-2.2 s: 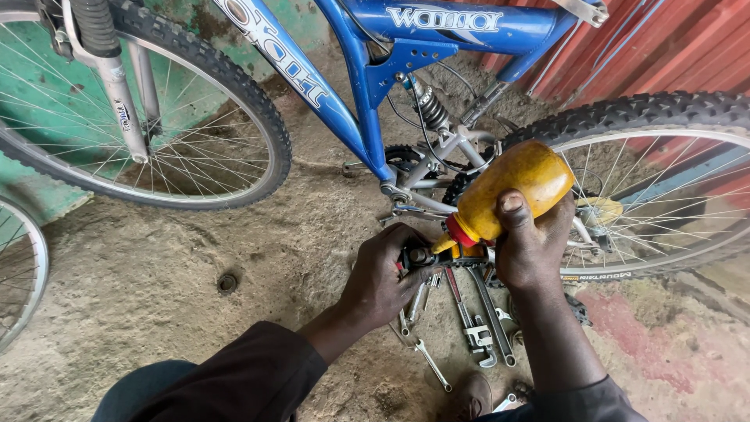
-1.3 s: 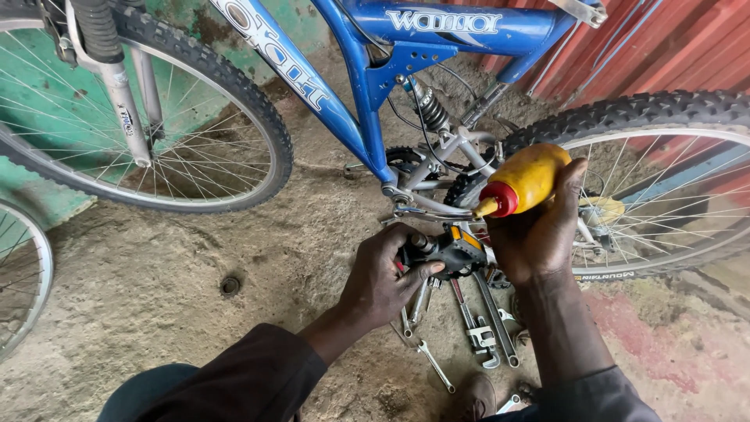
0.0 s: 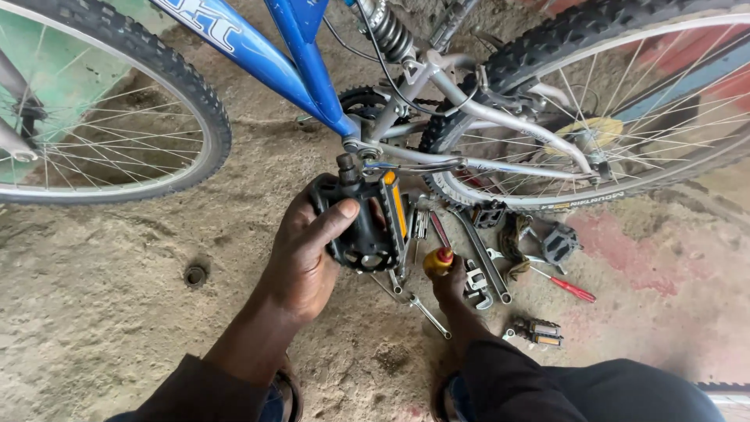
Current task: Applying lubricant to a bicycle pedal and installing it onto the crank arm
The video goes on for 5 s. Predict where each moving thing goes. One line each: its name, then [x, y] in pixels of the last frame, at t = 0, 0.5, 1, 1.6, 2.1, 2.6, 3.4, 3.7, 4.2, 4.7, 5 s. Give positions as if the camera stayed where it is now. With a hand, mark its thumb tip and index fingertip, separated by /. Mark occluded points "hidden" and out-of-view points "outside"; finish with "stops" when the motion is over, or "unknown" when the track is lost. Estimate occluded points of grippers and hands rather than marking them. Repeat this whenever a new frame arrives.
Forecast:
black pedal with orange reflectors: [361, 220] [351, 216] [346, 218] [340, 203] [341, 201] [347, 202] [338, 220] [328, 214] [332, 226] [290, 204] [307, 195]
large silver combination wrench: [394, 279] [394, 279] [394, 279] [394, 279] [394, 279] [394, 279] hidden hidden [419, 198] [350, 196] [382, 195]
dirty brown rag: [512, 240] [512, 240] [512, 240] [481, 266] [481, 289] [493, 283] [496, 318] stops
left hand: [352, 207]/[353, 192] [342, 205]/[349, 192] [333, 209]/[334, 186] [332, 186]/[340, 177] [334, 185]/[333, 184] [345, 183]/[342, 181] [332, 195]/[332, 192] [325, 197]/[332, 183] [346, 217]/[333, 216] [313, 190]/[296, 177] [328, 192]/[311, 170]
right hand: [427, 274]/[450, 260] [448, 276]/[465, 267] [499, 262]/[505, 266] [510, 278]/[520, 282] [529, 267]/[523, 269] [505, 263]/[505, 264] [390, 275]/[395, 278] [360, 266]/[362, 264] [429, 198]/[434, 212] [401, 225]/[378, 199] [467, 257]/[451, 246]

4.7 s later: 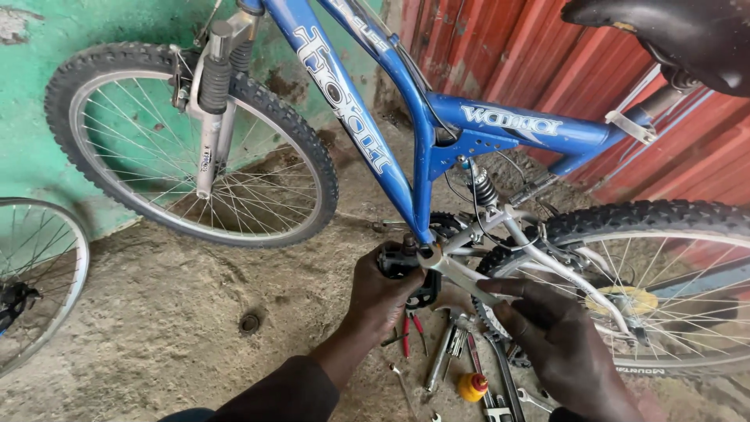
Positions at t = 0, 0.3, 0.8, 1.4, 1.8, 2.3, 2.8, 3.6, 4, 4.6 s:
black pedal with orange reflectors: [410, 274] [423, 272] [449, 314] [461, 357] [463, 346] [444, 314] [435, 290] [422, 259] [423, 272] [441, 296]
large silver combination wrench: [466, 278] [507, 278] [569, 279] [496, 294] [494, 291] [493, 279] [489, 263] [467, 255] [459, 259] [472, 284]
left hand: [430, 269]/[419, 258] [439, 274]/[430, 256] [455, 325]/[456, 300] [457, 363]/[474, 307] [464, 350]/[475, 325] [464, 318]/[464, 290] [462, 276]/[470, 251] [431, 258]/[427, 242] [426, 263]/[430, 251] [464, 300]/[465, 288]
right hand: [500, 305]/[482, 286] [556, 327]/[542, 321] [654, 259]/[625, 279] [529, 262]/[521, 274] [520, 266]/[512, 274] [530, 272]/[523, 274] [549, 265]/[528, 265] [498, 276]/[491, 262] [485, 282]/[483, 272] [494, 277]/[520, 321]

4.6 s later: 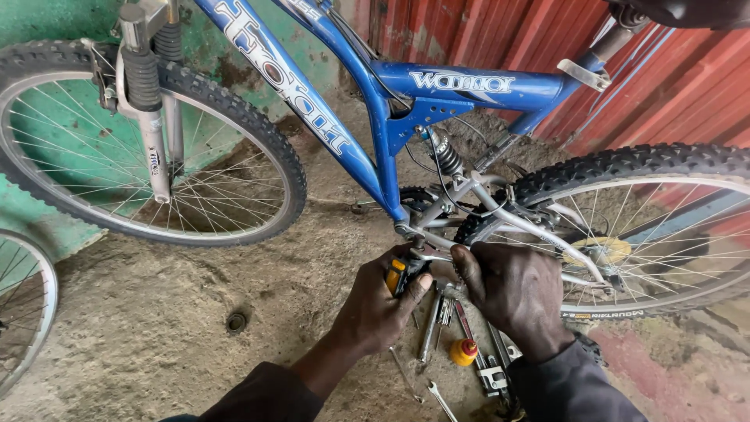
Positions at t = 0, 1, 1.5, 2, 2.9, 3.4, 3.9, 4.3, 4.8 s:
black pedal with orange reflectors: [405, 274] [403, 275] [407, 277] [410, 280] [394, 260] [463, 381] [354, 225] [460, 376] [376, 242]
large silver combination wrench: [439, 258] [448, 262] [436, 328] [465, 262] [456, 249] [465, 330] [413, 237] [490, 311] [416, 271]
left hand: [427, 276]/[431, 263] [426, 280]/[425, 273] [450, 322]/[460, 315] [422, 292]/[431, 256] [415, 281]/[415, 262] [444, 382]/[466, 380] [378, 232]/[372, 227] [435, 387]/[465, 370] [390, 252]/[395, 234]
right hand: [458, 248]/[489, 289] [463, 235]/[467, 258] [434, 348]/[413, 321] [479, 239]/[489, 253] [483, 234]/[488, 264] [427, 298]/[437, 292] [438, 281]/[443, 242] [466, 253]/[465, 257] [418, 321]/[419, 275]

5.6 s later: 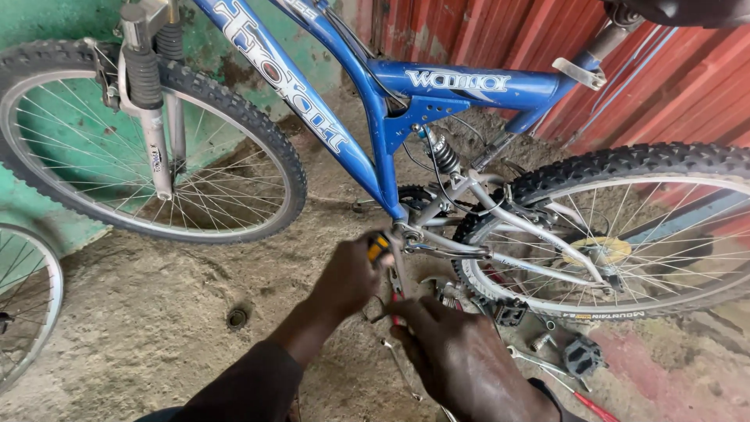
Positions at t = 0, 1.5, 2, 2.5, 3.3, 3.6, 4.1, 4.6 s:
black pedal with orange reflectors: [379, 249] [351, 221] [424, 307] [436, 338] [454, 385] [376, 237] [457, 366] [385, 258]
large silver combination wrench: [401, 275] [404, 239] [484, 275] hidden hidden [428, 245] [488, 307] [399, 271]
left hand: [388, 262]/[391, 253] [367, 234]/[367, 207] [411, 314]/[450, 280] [423, 315]/[442, 307] [432, 374]/[458, 374] [380, 262]/[391, 228] [435, 357]/[468, 341] [376, 271]/[385, 250]
right hand: [403, 324]/[395, 294] [428, 295]/[424, 252] [502, 226]/[492, 229] [418, 331]/[416, 296] [446, 271]/[461, 294] [455, 253]/[472, 276] [470, 227]/[480, 248] [396, 312]/[388, 291]

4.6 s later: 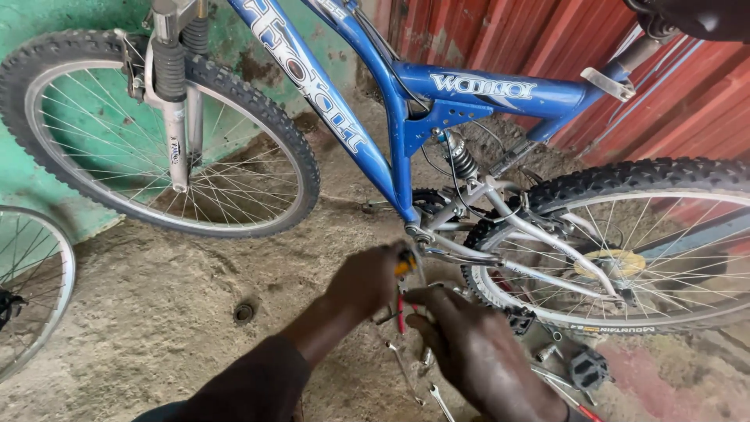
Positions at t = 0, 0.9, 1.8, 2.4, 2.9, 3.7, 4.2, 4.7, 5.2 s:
black pedal with orange reflectors: [403, 260] [462, 367] [408, 253] [450, 322] [428, 284] [438, 322] [445, 332] [432, 299] [423, 307]
large silver combination wrench: [422, 274] [482, 319] [459, 257] [489, 284] [469, 254] [497, 273] [495, 282] [495, 262] [471, 252]
left hand: [393, 273]/[402, 252] [427, 353]/[473, 348] [412, 271]/[425, 241] [452, 350]/[475, 318] [439, 285]/[440, 279] [420, 340]/[464, 295] [415, 322]/[471, 295] [437, 303]/[452, 257] [423, 301]/[444, 293]
right hand: [417, 315]/[410, 293] [459, 272]/[457, 258] [476, 253]/[470, 244] [486, 245]/[477, 245] [490, 232]/[488, 253] [517, 219]/[509, 226] [517, 220]/[511, 225] [524, 220]/[528, 234] [432, 316]/[433, 278]

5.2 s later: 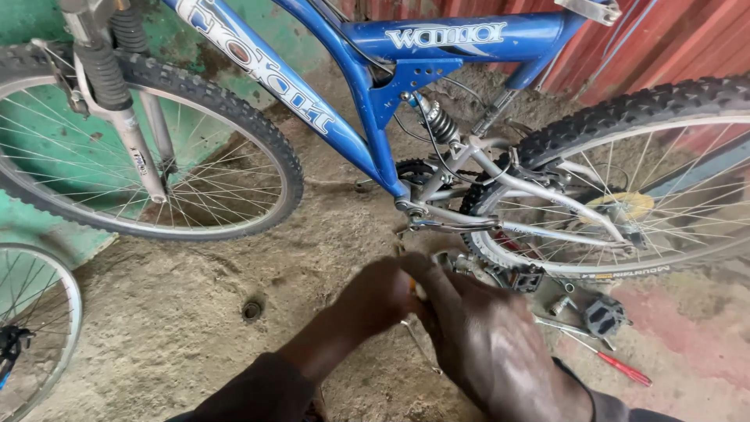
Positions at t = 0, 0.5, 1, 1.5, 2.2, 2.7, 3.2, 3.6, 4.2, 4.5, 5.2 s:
black pedal with orange reflectors: [415, 288] [362, 222] [425, 287] [399, 262] [341, 214] [335, 211] [340, 212] [341, 212] [365, 223] [419, 236] [460, 238]
large silver combination wrench: [455, 224] [428, 217] [467, 272] [461, 236] [501, 170] [428, 224] [418, 224] [428, 219] [463, 192] [479, 201] [496, 208]
left hand: [413, 282]/[435, 270] [375, 248]/[371, 201] [424, 308]/[424, 286] [421, 270]/[422, 248] [302, 172]/[356, 188] [279, 170]/[346, 179] [282, 175]/[332, 163] [284, 172]/[362, 181] [311, 193]/[384, 182] [385, 222]/[432, 191] [489, 280]/[458, 188]
right hand: [415, 303]/[411, 262] [472, 216]/[461, 221] [463, 250]/[466, 268] [479, 212]/[505, 243] [493, 211]/[474, 228] [454, 247]/[453, 245] [450, 258]/[441, 256] [443, 254]/[438, 271] [461, 233]/[447, 235] [436, 272]/[460, 249] [448, 282]/[470, 230]

